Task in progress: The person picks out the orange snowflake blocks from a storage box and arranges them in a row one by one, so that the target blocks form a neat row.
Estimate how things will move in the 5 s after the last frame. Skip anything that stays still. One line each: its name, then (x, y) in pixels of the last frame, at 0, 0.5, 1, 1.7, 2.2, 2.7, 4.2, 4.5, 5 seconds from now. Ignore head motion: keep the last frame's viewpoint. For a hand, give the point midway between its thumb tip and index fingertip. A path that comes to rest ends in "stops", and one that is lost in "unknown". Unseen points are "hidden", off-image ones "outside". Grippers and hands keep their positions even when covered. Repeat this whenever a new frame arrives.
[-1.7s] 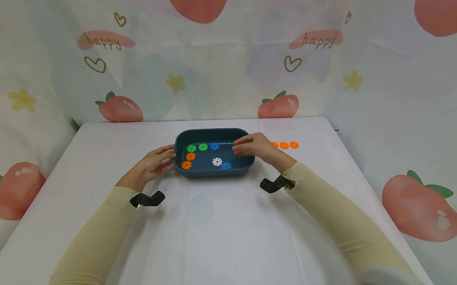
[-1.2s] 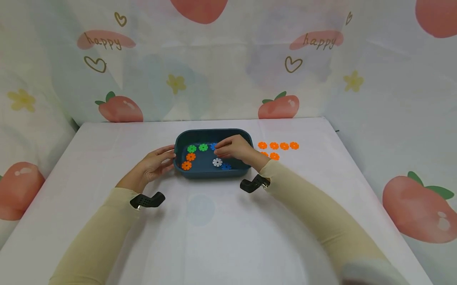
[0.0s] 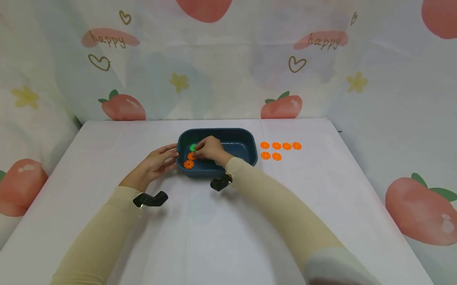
orange snowflake block: (191, 156) (191, 157) (192, 156) (193, 156) (193, 156) (195, 156) (220, 149) (223, 148) (232, 146)
right hand: (202, 153) (200, 153) (201, 154) (202, 154) (203, 154) (205, 154) (231, 147) (233, 147) (243, 143)

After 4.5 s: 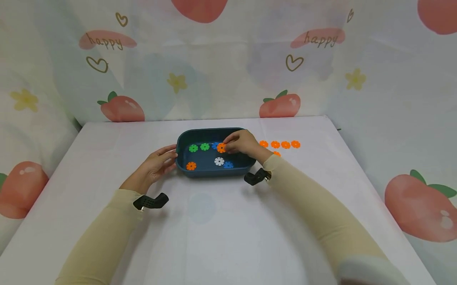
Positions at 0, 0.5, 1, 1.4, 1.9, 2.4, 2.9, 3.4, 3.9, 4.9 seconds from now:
orange snowflake block: (221, 147) (230, 145) (240, 143) (250, 142) (265, 145) (281, 149) (287, 154) stops
right hand: (232, 146) (241, 143) (251, 140) (261, 140) (277, 142) (292, 146) (298, 150) (295, 148) (264, 147) (215, 160)

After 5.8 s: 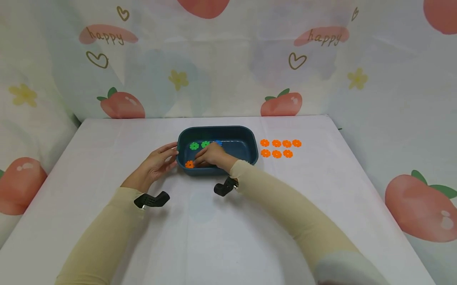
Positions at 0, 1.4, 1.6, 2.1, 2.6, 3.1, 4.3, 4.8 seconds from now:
orange snowflake block: (190, 164) (188, 164) (188, 165) (188, 164) (197, 163) (214, 158) (247, 147) (261, 146)
right hand: (203, 160) (198, 163) (198, 163) (199, 162) (207, 160) (225, 155) (258, 144) (271, 144)

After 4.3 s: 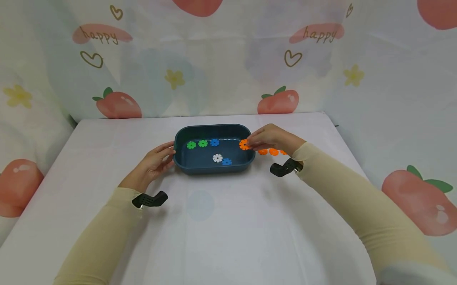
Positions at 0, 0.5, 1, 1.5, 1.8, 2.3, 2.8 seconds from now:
orange snowflake block: (244, 145) (258, 144) (272, 144) (284, 145) (288, 145) (295, 148) (297, 150)
right hand: (255, 142) (267, 142) (281, 141) (292, 143) (298, 143) (305, 146) (306, 148)

